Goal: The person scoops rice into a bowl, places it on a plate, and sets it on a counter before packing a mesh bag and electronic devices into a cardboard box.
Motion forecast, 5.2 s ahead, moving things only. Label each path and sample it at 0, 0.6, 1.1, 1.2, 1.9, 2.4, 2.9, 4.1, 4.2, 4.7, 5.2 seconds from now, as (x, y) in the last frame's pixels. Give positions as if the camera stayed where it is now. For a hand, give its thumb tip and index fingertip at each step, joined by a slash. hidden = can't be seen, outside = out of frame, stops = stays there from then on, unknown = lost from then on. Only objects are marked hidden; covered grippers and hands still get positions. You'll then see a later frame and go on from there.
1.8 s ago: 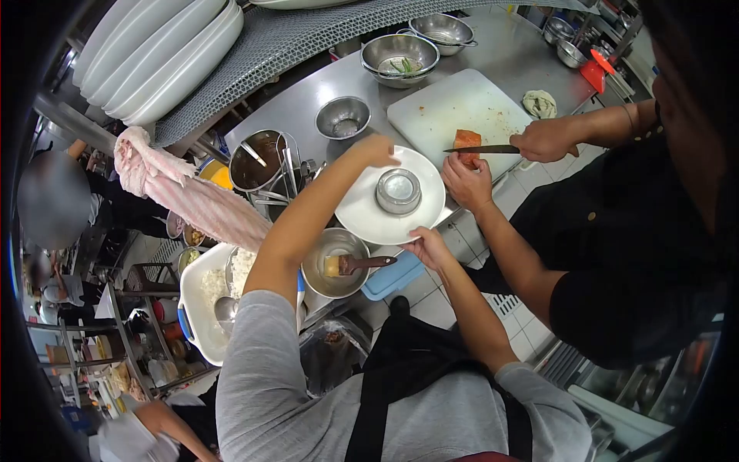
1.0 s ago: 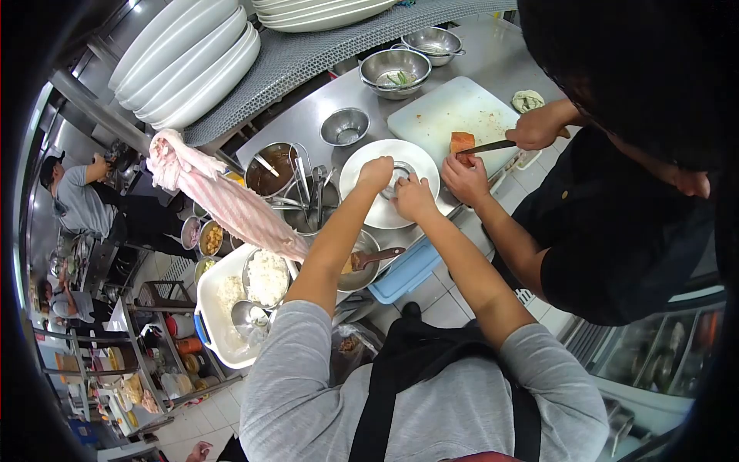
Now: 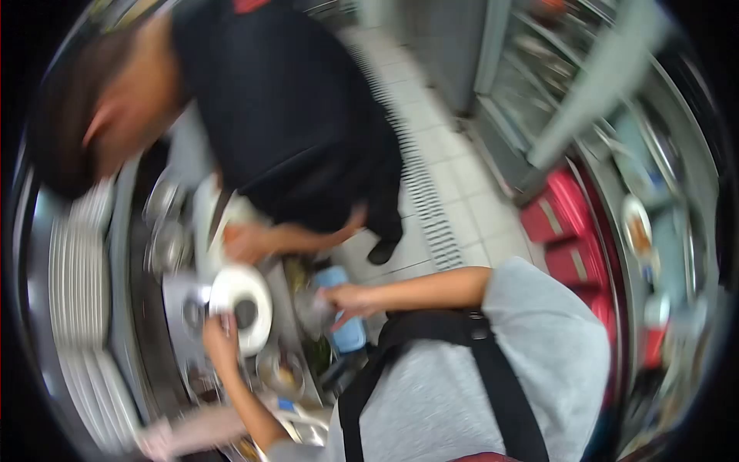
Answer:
small metal rice mold: (312, 308) (556, 186) (627, 133) (622, 132) hidden hidden hidden hidden hidden hidden hidden
left hand: (231, 315)/(225, 318) (564, 205)/(571, 201) (626, 146)/(629, 142) (619, 143)/(623, 139) (508, 298)/(497, 295) (477, 353)/(465, 351) unknown
right hand: (316, 291)/(312, 303) (561, 193)/(548, 189) (631, 150)/(621, 144) (623, 149)/(613, 149) (540, 239)/(539, 241) (456, 313)/(454, 310) (299, 385)/(294, 383) outside outside outside outside

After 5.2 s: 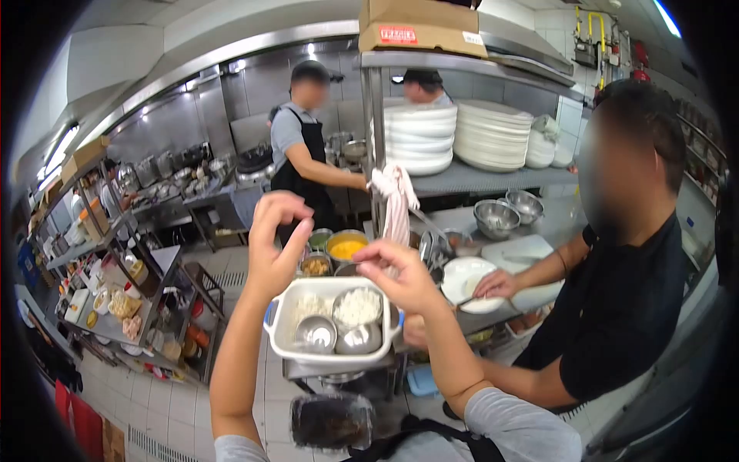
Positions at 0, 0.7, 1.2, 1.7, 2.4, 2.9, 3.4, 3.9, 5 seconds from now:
cardboard box with black contents: (421, 14) (425, 1) (424, 1) outside (428, 0) outside (415, 1) (438, 8) (408, 13)
left hand: (306, 224)/(304, 216) (404, 12)/outside (396, 20)/(376, 1) outside outside outside (372, 2)/outside (395, 2)/outside outside
right hand: (362, 269)/(357, 259) (449, 100)/(445, 97) (441, 80)/(438, 77) (448, 23)/(473, 28) (451, 34)/(446, 42) (476, 27)/(471, 31) (484, 31)/(464, 55) (465, 39)/(447, 37) (480, 12)/(464, 25)

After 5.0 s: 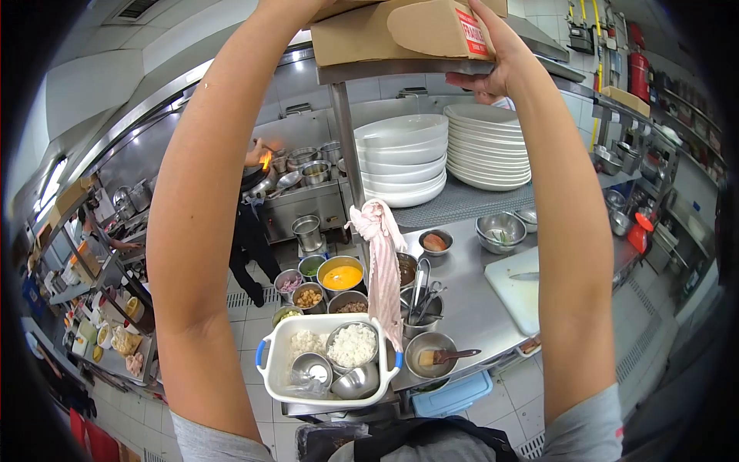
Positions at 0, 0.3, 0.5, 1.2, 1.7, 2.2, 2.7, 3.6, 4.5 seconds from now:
cardboard box with black contents: (358, 5) (390, 8) (387, 4) (412, 32) (388, 73) hidden hidden hidden hidden
cardboard box with cartoon sticker: (404, 35) (397, 51) (396, 50) (480, 224) (425, 295) (269, 426) (336, 461) outside hidden
left hand: outside outside outside (378, 35)/(344, 16) (298, 192)/(312, 193) (233, 451)/(231, 431) outside unknown
right hand: outside/(445, 12) (441, 13)/(440, 33) (450, 12)/(445, 27) (564, 234)/(539, 229) (518, 289)/(491, 264) (315, 404)/(296, 385) (372, 431)/(339, 418) unknown

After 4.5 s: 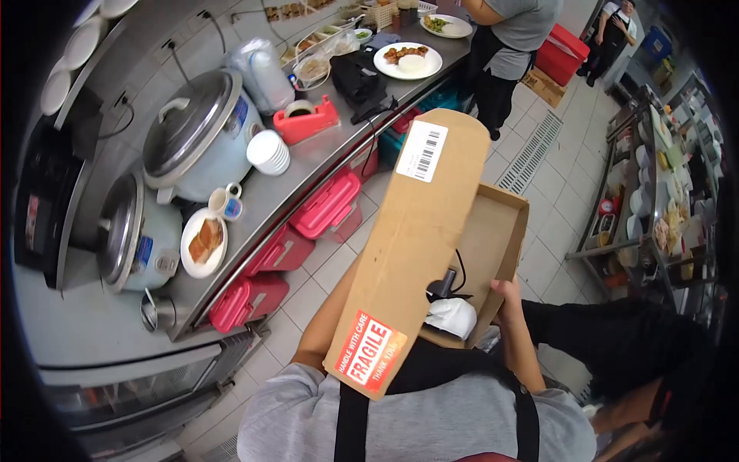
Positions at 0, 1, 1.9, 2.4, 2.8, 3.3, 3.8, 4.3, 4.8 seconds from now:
cardboard box with cartoon sticker: (425, 254) (476, 112) (485, 80) (490, 84) (473, 86) (439, 93) (421, 76) (443, 101) (416, 117)
plate of chicken and rice: (408, 60) (408, 60) (408, 58) (418, 44) (415, 39) stops
black mesh bag: (359, 81) (359, 81) (359, 81) (359, 81) (359, 81) (359, 81) (359, 81) (360, 59) (357, 48)
right hand: (494, 286)/(494, 251) (511, 91)/(498, 94) (512, 55)/(502, 58) (516, 63)/(507, 66) (496, 60)/(488, 65) (462, 60)/(452, 67) (451, 58)/(440, 63) (465, 72)/(455, 77) (444, 95)/(434, 100)

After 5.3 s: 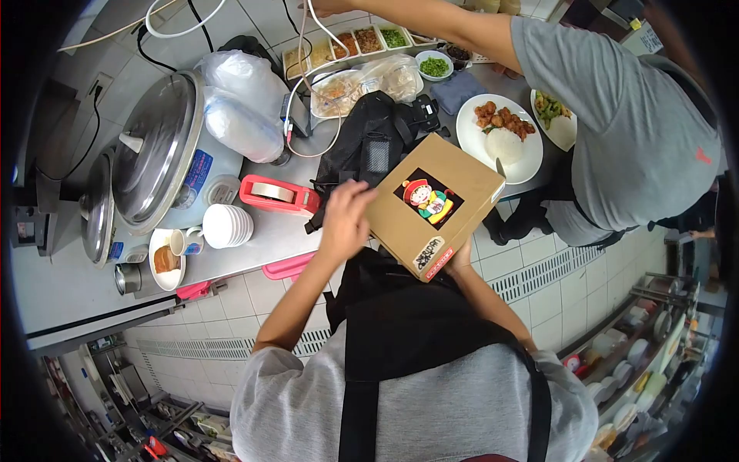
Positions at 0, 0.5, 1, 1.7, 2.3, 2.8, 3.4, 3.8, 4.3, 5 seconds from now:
cardboard box with cartoon sticker: (433, 206) (410, 181) (400, 177) (421, 187) (437, 199) (437, 199) (405, 173) (402, 173) (409, 168) (428, 194)
black mesh bag: (369, 139) (369, 139) (369, 139) (369, 139) (370, 130) (374, 132) (377, 121) (380, 112) (384, 98) (384, 98)
black device holder: hidden (402, 227) (402, 227) (402, 227) (402, 227) (402, 227) (402, 227) (402, 227) (415, 210) (544, 129)
left hand: (362, 222)/(373, 189) (357, 201)/(334, 183) (326, 179)/(305, 169) (313, 217)/(345, 193) (364, 147)/(354, 153) (357, 149)/(351, 142) (353, 174)/(322, 151) (331, 162)/(308, 143) (286, 188)/(326, 176) (425, 132)/(433, 94)
right hand: (465, 223)/(442, 219) (455, 218)/(440, 224) (439, 200)/(427, 182) (489, 161)/(482, 154) (431, 153)/(431, 154) (417, 108)/(430, 110) (482, 138)/(470, 142) (425, 205)/(424, 205) (431, 217)/(422, 197) (548, 155)/(548, 142)

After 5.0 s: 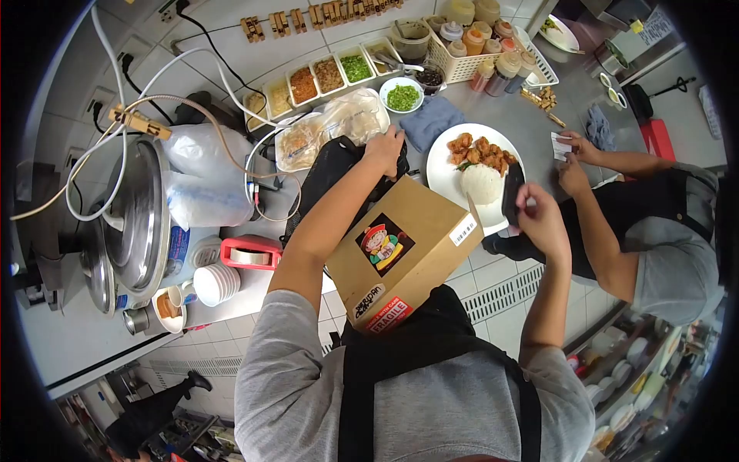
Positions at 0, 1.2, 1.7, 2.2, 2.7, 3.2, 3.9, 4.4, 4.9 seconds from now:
black mesh bag: (333, 171) (333, 171) (333, 171) (333, 171) (317, 198) (290, 210) (310, 199) (288, 222) (289, 223)
black device holder: (514, 194) (366, 160) (368, 162) (365, 159) (383, 153) (391, 152) stops
dark power bank with white label: hidden hidden hidden hidden hidden hidden (332, 194) (316, 199) (431, 131)
left hand: (393, 179)/(399, 133) (367, 187)/(368, 129) (367, 200)/(360, 127) (380, 183)/(356, 133) (313, 188)/(302, 192) (332, 219)/(324, 200) (341, 208)/(320, 198) (329, 215)/(297, 188) (307, 245)/(298, 232)
right hand: (520, 216)/(520, 203) (383, 167)/(384, 155) (377, 162)/(369, 155) (372, 163)/(367, 157) (369, 152)/(380, 144) (319, 193)/(327, 181) (356, 178)/(357, 178) (307, 200)/(331, 174) (448, 128)/(447, 131)

